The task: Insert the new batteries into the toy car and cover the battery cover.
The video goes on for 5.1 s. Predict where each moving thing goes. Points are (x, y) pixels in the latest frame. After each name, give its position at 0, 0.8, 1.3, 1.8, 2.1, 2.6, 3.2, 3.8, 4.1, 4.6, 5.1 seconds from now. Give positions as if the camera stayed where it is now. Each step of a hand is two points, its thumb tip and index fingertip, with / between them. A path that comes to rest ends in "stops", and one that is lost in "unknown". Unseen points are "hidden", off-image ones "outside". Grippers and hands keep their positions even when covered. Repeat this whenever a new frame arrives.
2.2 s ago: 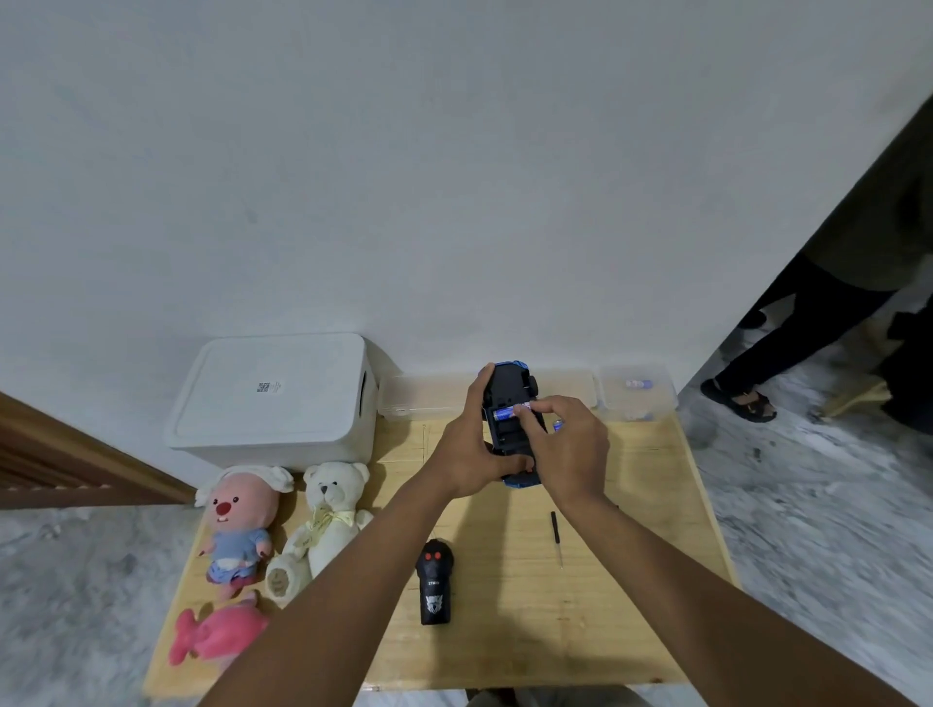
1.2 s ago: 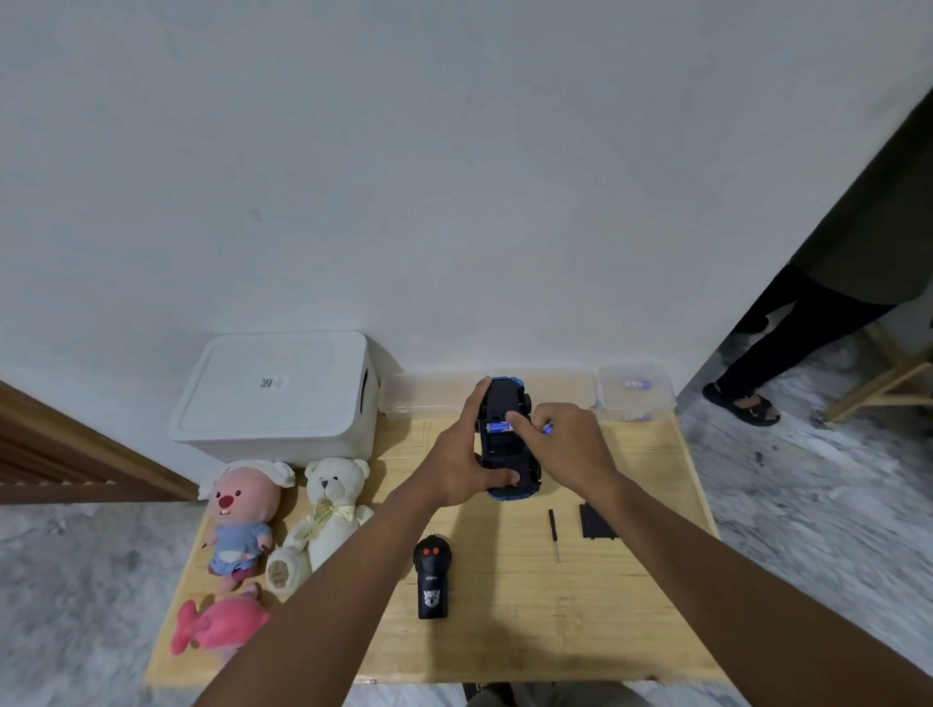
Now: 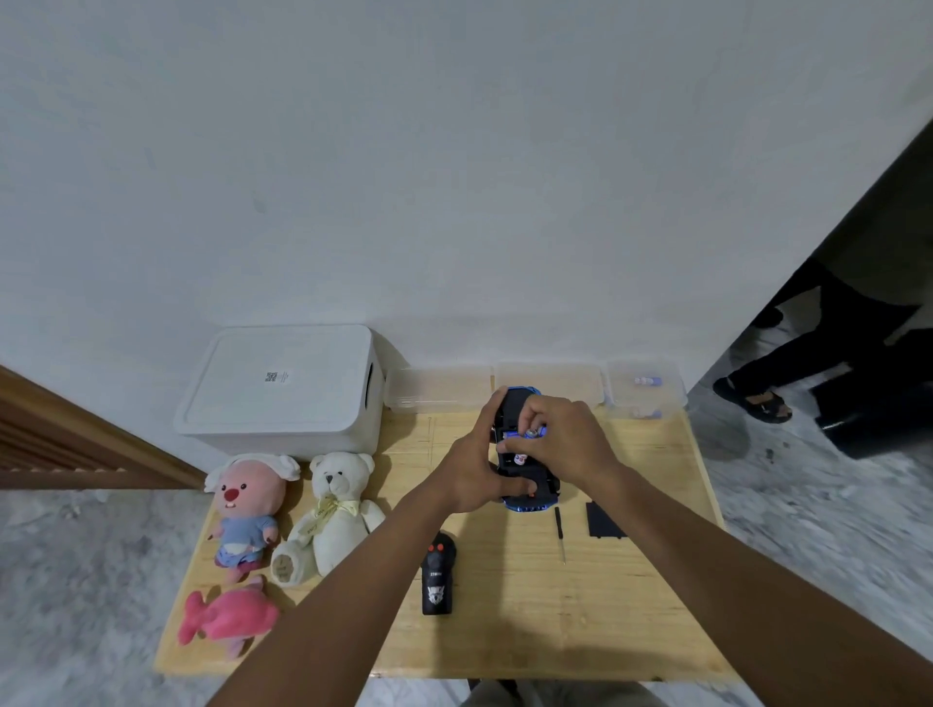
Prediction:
blue toy car: (523, 449) (525, 452) (523, 451) (521, 447) (522, 443) (530, 442) (533, 447) (529, 449) (529, 445) (525, 434) (519, 421)
blue AA battery: (516, 436) (516, 439) (517, 436) (517, 433) (518, 431) (528, 431) (528, 435) (517, 437) (526, 432) (518, 422) (514, 409)
blue AA battery: (522, 458) (539, 455) (518, 438) (517, 444) (524, 440) (535, 441) (530, 446) (520, 449) (527, 444) (521, 433) (517, 419)
blue AA battery: hidden hidden hidden hidden hidden hidden hidden hidden (561, 411) (534, 416) (526, 429)
left hand: (528, 487)/(503, 388) (530, 489)/(507, 390) (529, 488)/(504, 390) (527, 484)/(501, 385) (532, 483)/(503, 382) (542, 479)/(513, 380) (538, 486)/(513, 386) (532, 488)/(510, 386) (530, 485)/(508, 383) (523, 474)/(501, 375) (527, 460)/(493, 364)
right hand: (497, 448)/(524, 436) (537, 456)/(524, 447) (519, 438)/(508, 431) (509, 451)/(509, 442) (505, 445)/(522, 430) (517, 439)/(537, 425) (527, 443)/(540, 431) (531, 428)/(545, 432) (559, 426)/(538, 401) (537, 425)/(533, 401) (525, 433)/(549, 417)

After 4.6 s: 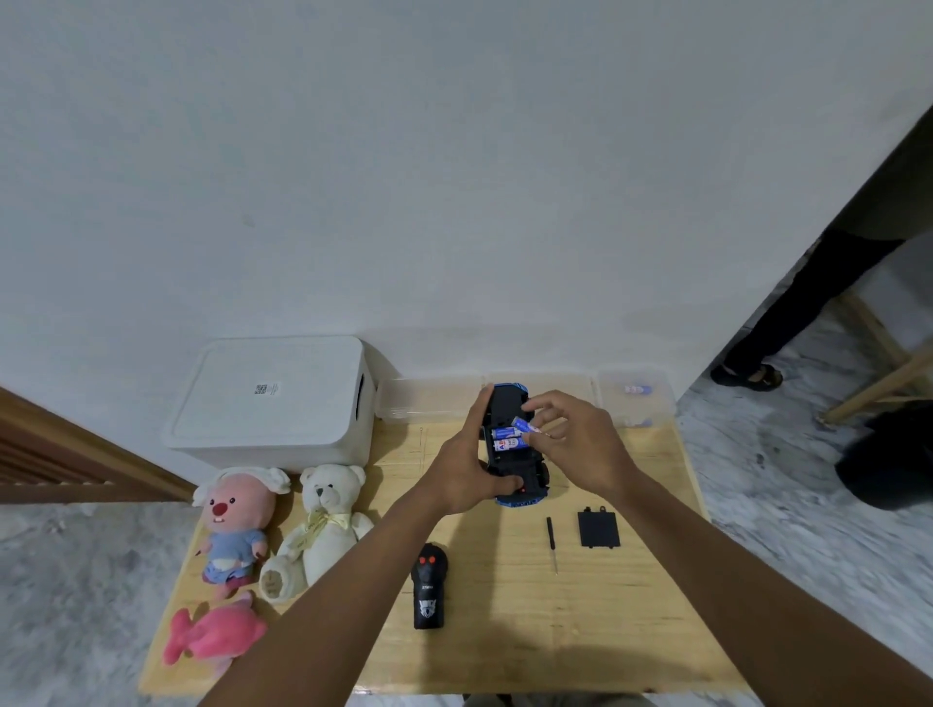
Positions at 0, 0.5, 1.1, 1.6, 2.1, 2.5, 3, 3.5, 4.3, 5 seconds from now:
blue toy car: (515, 445) (508, 431) (505, 429) (505, 431) (509, 445) (522, 462) (547, 474) (549, 472) (569, 445) (568, 442)
blue AA battery: (507, 433) (503, 420) (501, 417) (502, 419) (499, 435) (520, 449) (545, 461) (547, 459) hidden hidden
blue AA battery: (510, 443) (506, 430) (504, 429) (502, 431) (506, 445) (521, 460) (546, 472) (547, 470) hidden hidden
blue AA battery: (523, 427) (515, 440) (503, 440) (502, 442) (505, 457) (522, 472) (547, 482) (549, 481) hidden hidden
black battery cover: (598, 528) (598, 528) (598, 528) (598, 528) (598, 528) (598, 528) (607, 521) (622, 490) (598, 437) (592, 435)
left hand: (513, 485)/(490, 386) (516, 471)/(482, 375) (515, 468)/(481, 372) (510, 468)/(482, 372) (509, 485)/(488, 386) (519, 499)/(507, 403) (548, 510)/(529, 418) (551, 507)/(531, 416) (568, 482)/(552, 388) (568, 480)/(548, 384)
right hand: (526, 436)/(522, 412) (514, 443)/(538, 427) (516, 439)/(523, 443) (517, 437)/(520, 429) (519, 451)/(505, 429) (589, 468)/(578, 444) (600, 547)/(587, 507) (608, 517)/(601, 483) (575, 461)/(560, 416) (567, 453)/(551, 413)

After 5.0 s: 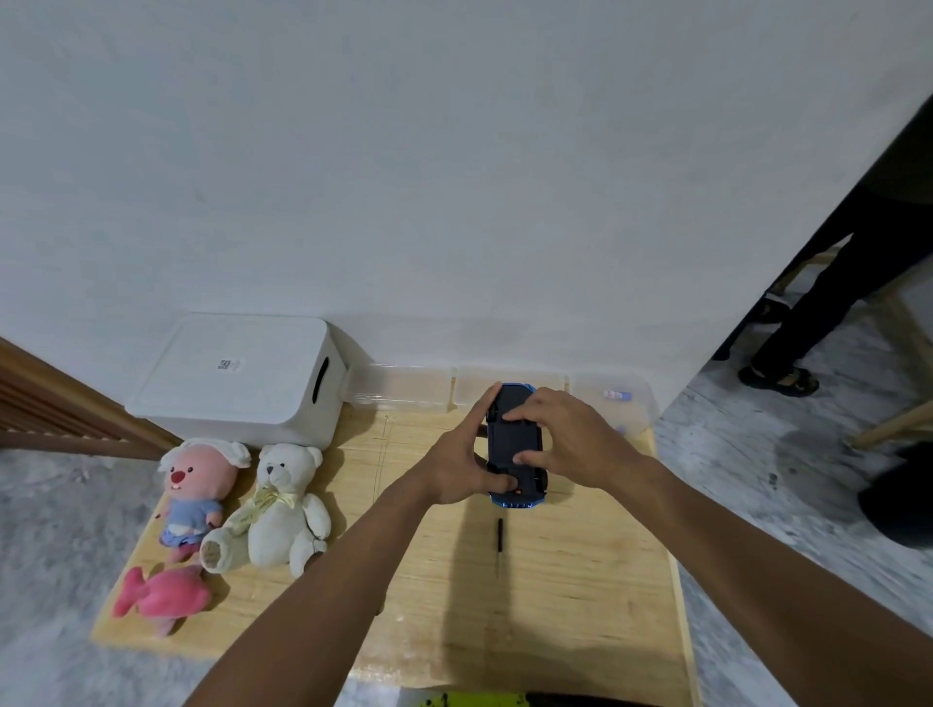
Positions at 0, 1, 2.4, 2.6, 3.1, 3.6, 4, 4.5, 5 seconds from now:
blue toy car: (516, 445) (512, 430) (499, 435) (490, 440) (443, 469) (433, 469) (447, 441) (444, 424) (444, 425)
black battery cover: (516, 442) (509, 429) (495, 436) (485, 441) (436, 470) (423, 469) (432, 441) (425, 423) (425, 423)
small black screwdriver: (500, 542) (500, 542) (500, 542) (500, 542) (500, 542) (501, 491) (472, 378) (465, 360) (463, 360)
left hand: (511, 484)/(503, 383) (509, 467)/(494, 367) (496, 475)/(482, 374) (485, 479)/(472, 377) (439, 508)/(436, 411) (428, 509)/(427, 410) (439, 479)/(445, 379) (436, 463)/(440, 359) (435, 462)/(438, 359)
right hand: (513, 457)/(504, 414) (511, 435)/(500, 408) (507, 422)/(497, 394) (495, 427)/(487, 394) (499, 517)/(512, 507) (502, 490)/(507, 485) (478, 384)/(477, 378) (470, 364)/(469, 357) (469, 366)/(468, 359)

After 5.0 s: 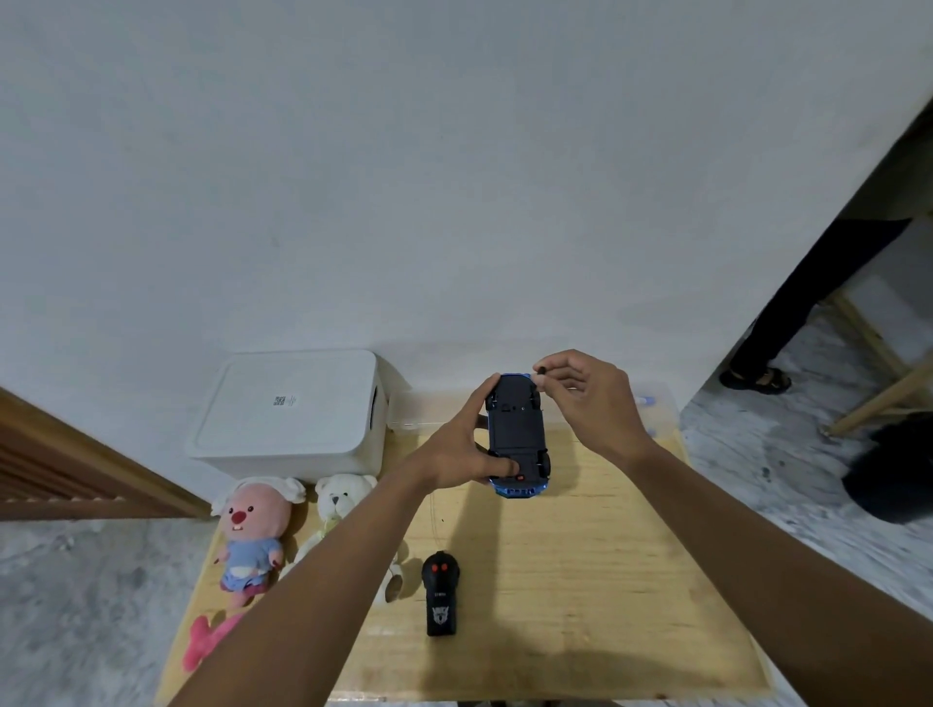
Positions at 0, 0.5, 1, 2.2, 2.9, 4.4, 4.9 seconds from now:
blue toy car: (518, 434) (520, 434) (517, 431) (509, 422) (507, 418) (487, 419) (488, 423)
black battery cover: (518, 430) (520, 431) (517, 428) (509, 418) (507, 414) (487, 415) (488, 419)
small black screwdriver: (539, 372) (526, 377) (530, 369) (519, 357) (513, 344) (493, 351) (494, 356)
left hand: (515, 470)/(503, 375) (516, 470)/(507, 376) (515, 467)/(502, 371) (508, 457)/(495, 363) (503, 451)/(495, 357) (483, 454)/(474, 356) (486, 457)/(476, 361)
right hand: (540, 378)/(538, 371) (530, 381)/(517, 368) (529, 370)/(535, 365) (528, 364)/(522, 356) (514, 351)/(512, 345) (501, 355)/(495, 347) (502, 359)/(499, 353)

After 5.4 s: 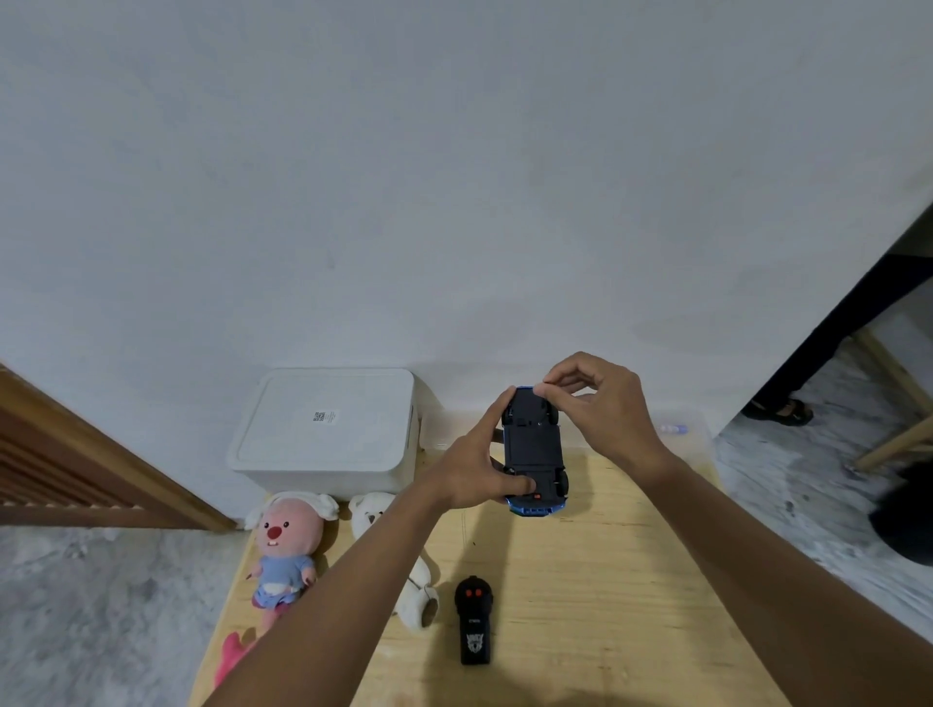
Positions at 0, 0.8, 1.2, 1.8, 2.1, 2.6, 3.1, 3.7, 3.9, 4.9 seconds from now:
blue toy car: (534, 450) (532, 450) (533, 451) (532, 450) (534, 450) (535, 450) (539, 440) (532, 450) (533, 448) (542, 426)
left hand: (531, 485)/(524, 385) (529, 485)/(518, 385) (530, 487)/(519, 386) (529, 484)/(520, 384) (531, 486)/(524, 385) (532, 484)/(525, 384) (536, 474)/(527, 376) (532, 483)/(517, 388) (533, 482)/(517, 386) (508, 429)/(503, 374)
right hand: (541, 386)/(549, 384) (548, 386)/(539, 377) (549, 389)/(537, 377) (551, 390)/(540, 379) (544, 390)/(542, 381) (542, 391)/(556, 390) (547, 393)/(542, 381) (534, 442)/(520, 431) (531, 455)/(523, 449) (538, 420)/(544, 377)

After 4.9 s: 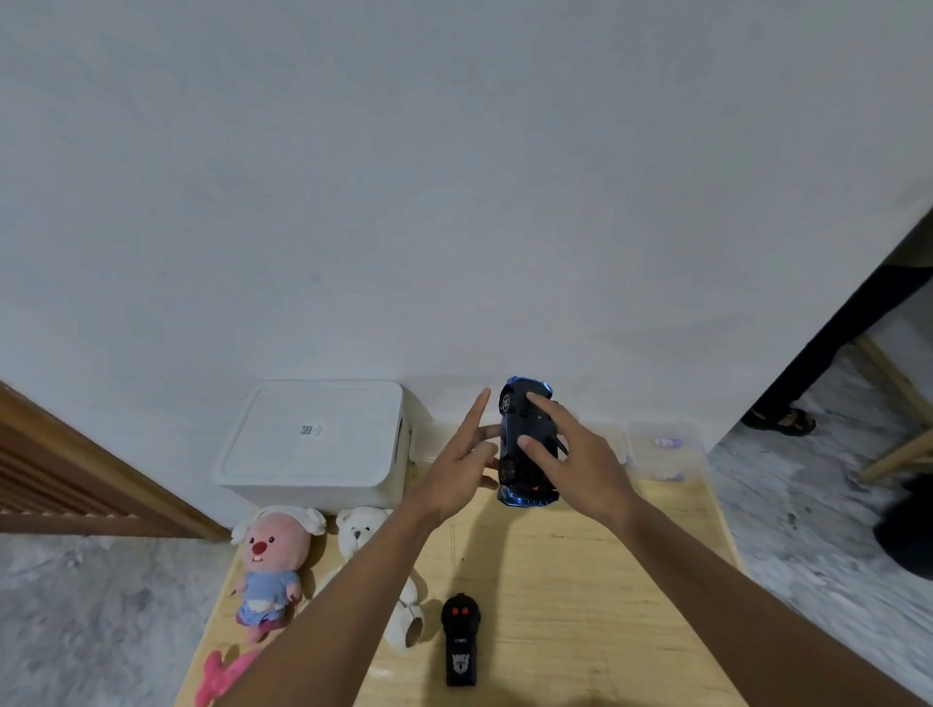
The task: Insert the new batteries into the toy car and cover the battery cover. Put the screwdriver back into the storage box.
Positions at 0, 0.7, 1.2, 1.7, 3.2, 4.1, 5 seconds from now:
blue toy car: (526, 443) (511, 456) (527, 475) (544, 521) (557, 554) stops
long clear plastic box lid: (439, 442) (439, 442) (439, 442) (439, 442) (439, 442) (466, 412) (464, 407)
left hand: (494, 446)/(490, 389) (497, 430)/(503, 397) (513, 451)/(523, 419) (534, 491)/(532, 468) (452, 469)/(447, 431) (461, 436)/(446, 401) (458, 455)/(438, 396)
right hand: (523, 437)/(531, 393) (516, 445)/(520, 391) (526, 469)/(531, 410) (543, 513)/(545, 472) (497, 461)/(485, 431) (491, 422)/(496, 417) (481, 432)/(469, 419)

